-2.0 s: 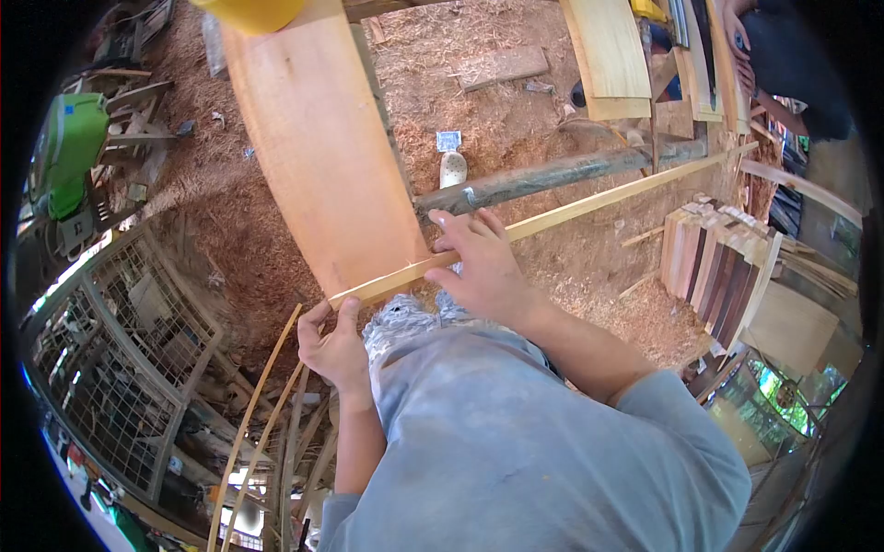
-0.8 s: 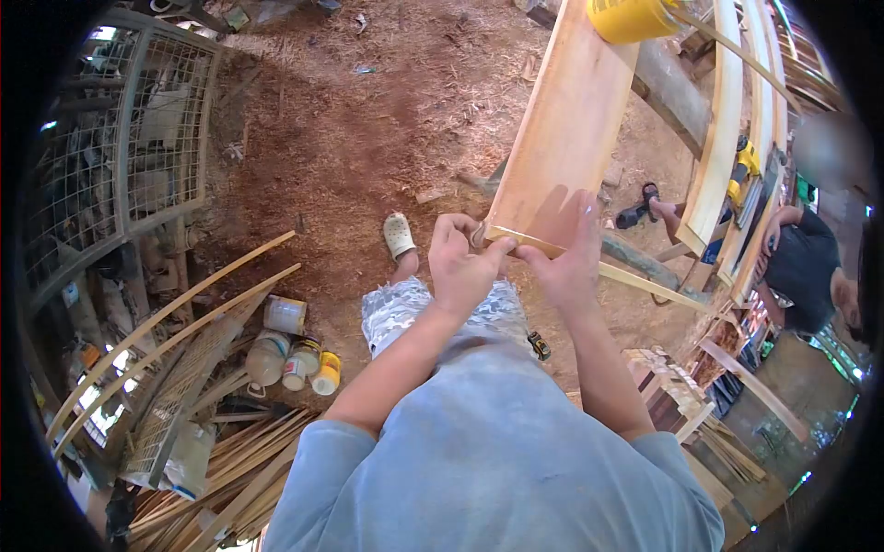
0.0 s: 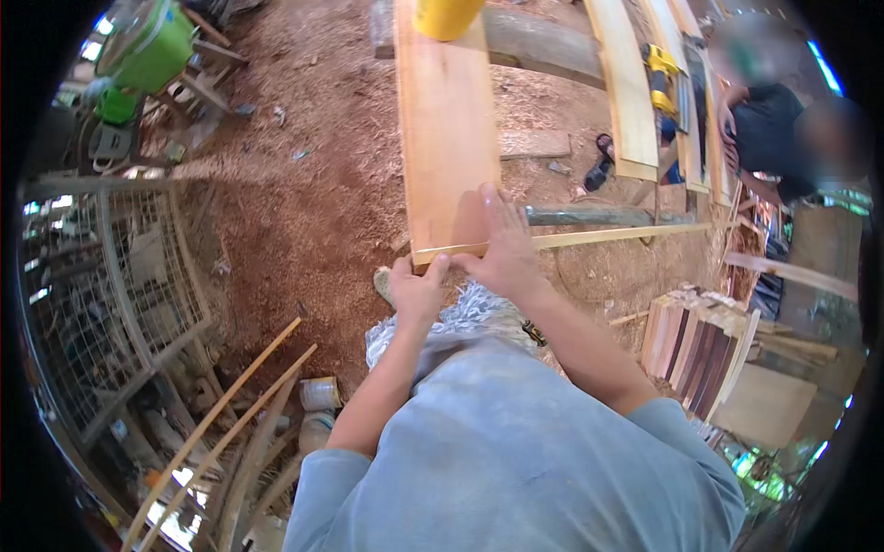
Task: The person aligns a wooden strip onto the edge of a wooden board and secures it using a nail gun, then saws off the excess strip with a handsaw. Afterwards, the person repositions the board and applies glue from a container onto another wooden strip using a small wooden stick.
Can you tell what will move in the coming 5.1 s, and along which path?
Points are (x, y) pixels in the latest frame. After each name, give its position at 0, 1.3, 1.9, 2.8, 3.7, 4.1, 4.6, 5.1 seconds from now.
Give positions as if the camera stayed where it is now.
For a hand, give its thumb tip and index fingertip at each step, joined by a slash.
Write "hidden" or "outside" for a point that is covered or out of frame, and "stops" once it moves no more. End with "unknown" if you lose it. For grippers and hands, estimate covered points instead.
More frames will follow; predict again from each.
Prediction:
long thin wooden strip: (573, 239) (617, 237) (616, 245) (598, 248) (599, 235) (546, 252) (557, 269) (548, 245)
yellow nail gun: (664, 80) (664, 80) (664, 80) (698, 101) (562, 20) (433, 226) (458, 257) (454, 275)
left hand: (444, 251)/(432, 251) (441, 262)/(443, 261) (429, 262)/(391, 242) (422, 267)/(399, 253) (452, 247)/(415, 240) (455, 250)/(426, 242) (455, 251)/(437, 250) (454, 259)/(438, 255)
right hand: (457, 253)/(494, 183) (659, 139)/(663, 133) (686, 165)/(693, 160) (691, 101)/(689, 90) (578, 103)/(579, 99) (477, 247)/(456, 221) (501, 274)/(475, 253) (486, 290)/(462, 263)

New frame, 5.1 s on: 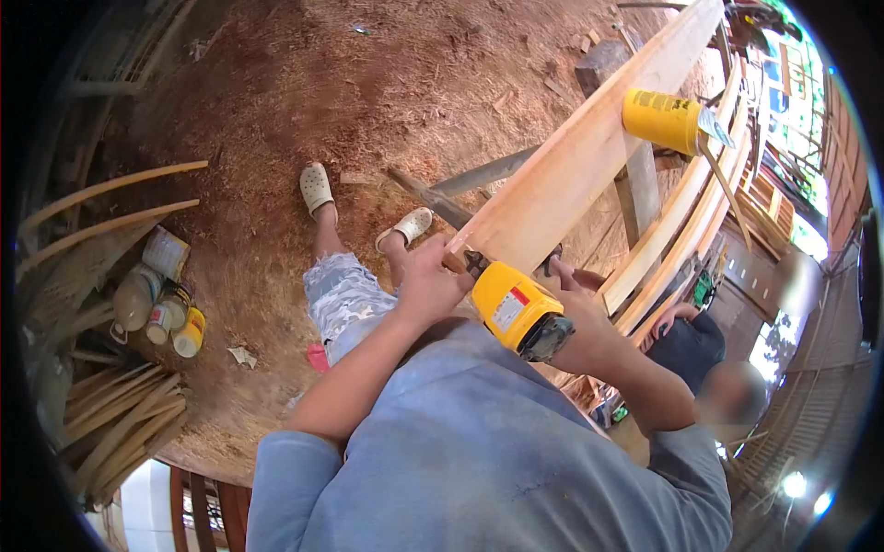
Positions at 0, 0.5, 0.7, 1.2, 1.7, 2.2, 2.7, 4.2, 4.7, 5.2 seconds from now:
long thin wooden strip: (558, 334) (559, 322) (556, 329) (555, 333) (550, 334) (550, 334) (552, 336) (551, 331) (605, 379) (615, 403)
yellow nail gun: (519, 310) (511, 322) (510, 324) (513, 324) (510, 330) (507, 326) (500, 325) (701, 409) (677, 479) (680, 489)
left hand: (470, 272)/(456, 253) (456, 259)/(456, 259) (457, 258)/(454, 262) (463, 255)/(459, 261) (460, 255)/(459, 258) (458, 257)/(446, 271) (464, 259)/(437, 277) (447, 237)/(443, 245) (438, 227)/(428, 231) (434, 206)/(421, 209)
right hand: (522, 338)/(514, 298) (514, 348)/(516, 286) (515, 348)/(517, 287) (517, 344)/(519, 293) (516, 352)/(515, 299) (512, 348)/(514, 305) (505, 347)/(515, 308) (685, 406)/(684, 408) (678, 486)/(674, 485) (682, 484)/(683, 482)

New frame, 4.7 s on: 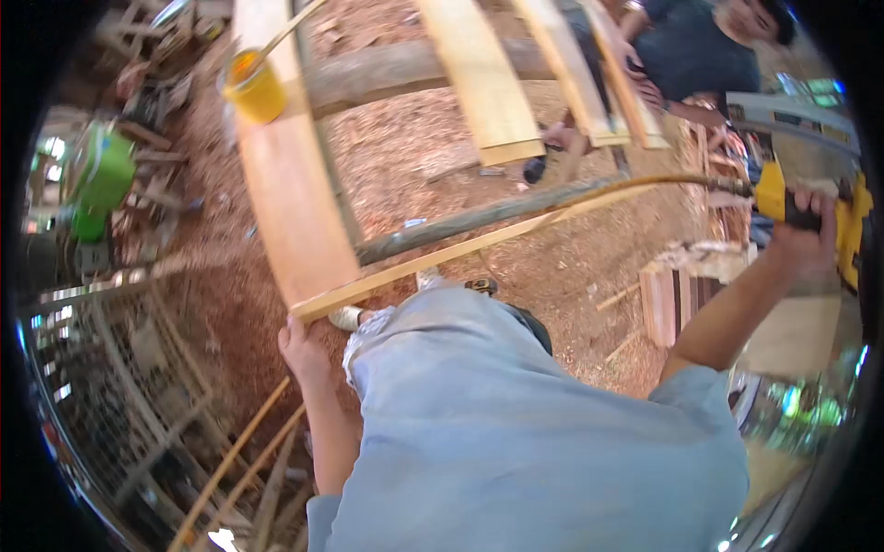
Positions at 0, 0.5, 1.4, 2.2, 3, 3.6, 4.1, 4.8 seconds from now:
long thin wooden strip: (490, 239) (590, 220) (526, 261) stops
yellow nail gun: (815, 193) (836, 199) (503, 121) (419, 179) (419, 263) (448, 274) (476, 337) (540, 429)
left hand: (291, 313)/(300, 315) (279, 307)/(291, 309) (281, 299)/(285, 298) (333, 309)/(334, 308) (423, 272)/(417, 258) (426, 271)/(424, 264) (378, 228)/(368, 207) (407, 317)/(376, 288)
right hand: (827, 201)/(821, 206) (832, 186)/(830, 183) (523, 157)/(503, 126) (445, 210)/(420, 186) (439, 275)/(432, 267) (488, 289)/(501, 268) (485, 343)/(489, 332) (521, 446)/(537, 427)

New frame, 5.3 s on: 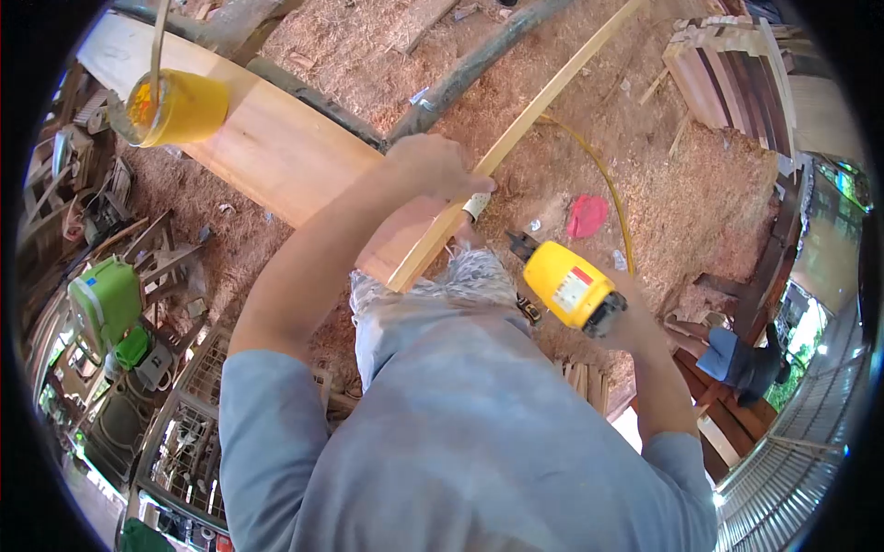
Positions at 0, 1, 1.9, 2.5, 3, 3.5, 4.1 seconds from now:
long thin wooden strip: (525, 121) (493, 134) (467, 149) (469, 162) (467, 162) (464, 167) (473, 166)
yellow nail gun: (569, 286) (530, 231) (540, 223) (533, 214) (527, 209) stops
left hand: (488, 185)/(446, 175) (485, 192)/(442, 183) (433, 260)/(438, 249) (428, 228)/(443, 222) (429, 244)/(454, 249) (423, 246)/(454, 257) (422, 246)/(454, 255)
right hand: (567, 321)/(568, 271) (523, 275)/(518, 229) (529, 270)/(531, 238) (522, 265)/(513, 226) (527, 252)/(536, 249) (533, 256)/(518, 232) (532, 251)/(532, 239)

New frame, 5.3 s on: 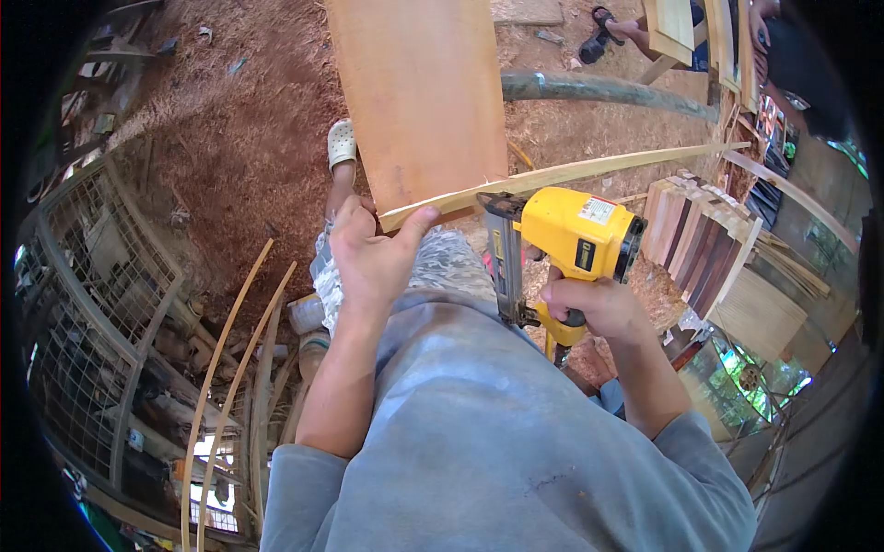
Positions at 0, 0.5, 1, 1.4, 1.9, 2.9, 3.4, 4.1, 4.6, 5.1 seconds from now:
long thin wooden strip: (587, 167) (589, 166) (592, 160) (591, 160) (594, 159) (585, 148) (593, 131) (643, 140) stops
yellow nail gun: (569, 243) (571, 243) (566, 245) (551, 243) (548, 246) (521, 250) (529, 280) (514, 308) (522, 318) (585, 271)
left hand: (423, 210)/(398, 194) (433, 208)/(403, 205) (432, 204)/(397, 209) (405, 208)/(395, 211) (407, 208)/(393, 212) (399, 205)/(384, 213) (381, 195)/(369, 194) (380, 121)/(379, 134) (435, 64)/(436, 52) (475, 47)/(458, 24)
right hand: (547, 289)/(550, 282) (549, 289)/(552, 285) (543, 286)/(550, 288) (531, 292)/(520, 267) (522, 294)/(522, 279) (500, 295)/(500, 275) (533, 287)/(540, 252) (501, 311)/(510, 306) (513, 317)/(520, 317) (586, 271)/(588, 265)

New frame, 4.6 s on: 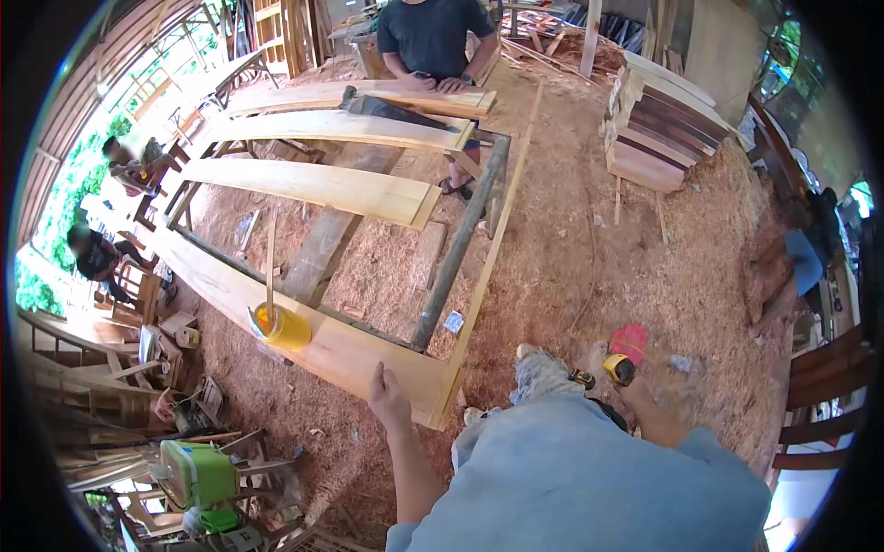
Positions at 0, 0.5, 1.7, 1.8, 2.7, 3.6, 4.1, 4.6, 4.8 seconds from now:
yellow nail gun: (620, 371) (600, 303) (446, 164) (416, 177) (379, 185) stops
dark-bladed handsaw: (394, 110) (394, 110) (394, 110) (394, 110) (394, 110) (639, 137) (688, 275) (511, 312) (533, 330)
left hand: (386, 368)/(386, 362) (389, 347)/(379, 345) (435, 327)/(430, 334) (436, 347)/(429, 351) (430, 409)/(424, 413) (461, 318)/(451, 316) (645, 330)/(643, 318) (523, 335)/(529, 342) (516, 329)/(522, 333)
right hand: (614, 379)/(622, 371) (599, 304)/(602, 297) (450, 157)/(446, 164) (418, 168)/(417, 175) (442, 150)/(429, 156) (682, 47)/(664, 58) (722, 192)/(706, 181) (604, 366)/(594, 356) (610, 372)/(594, 365)

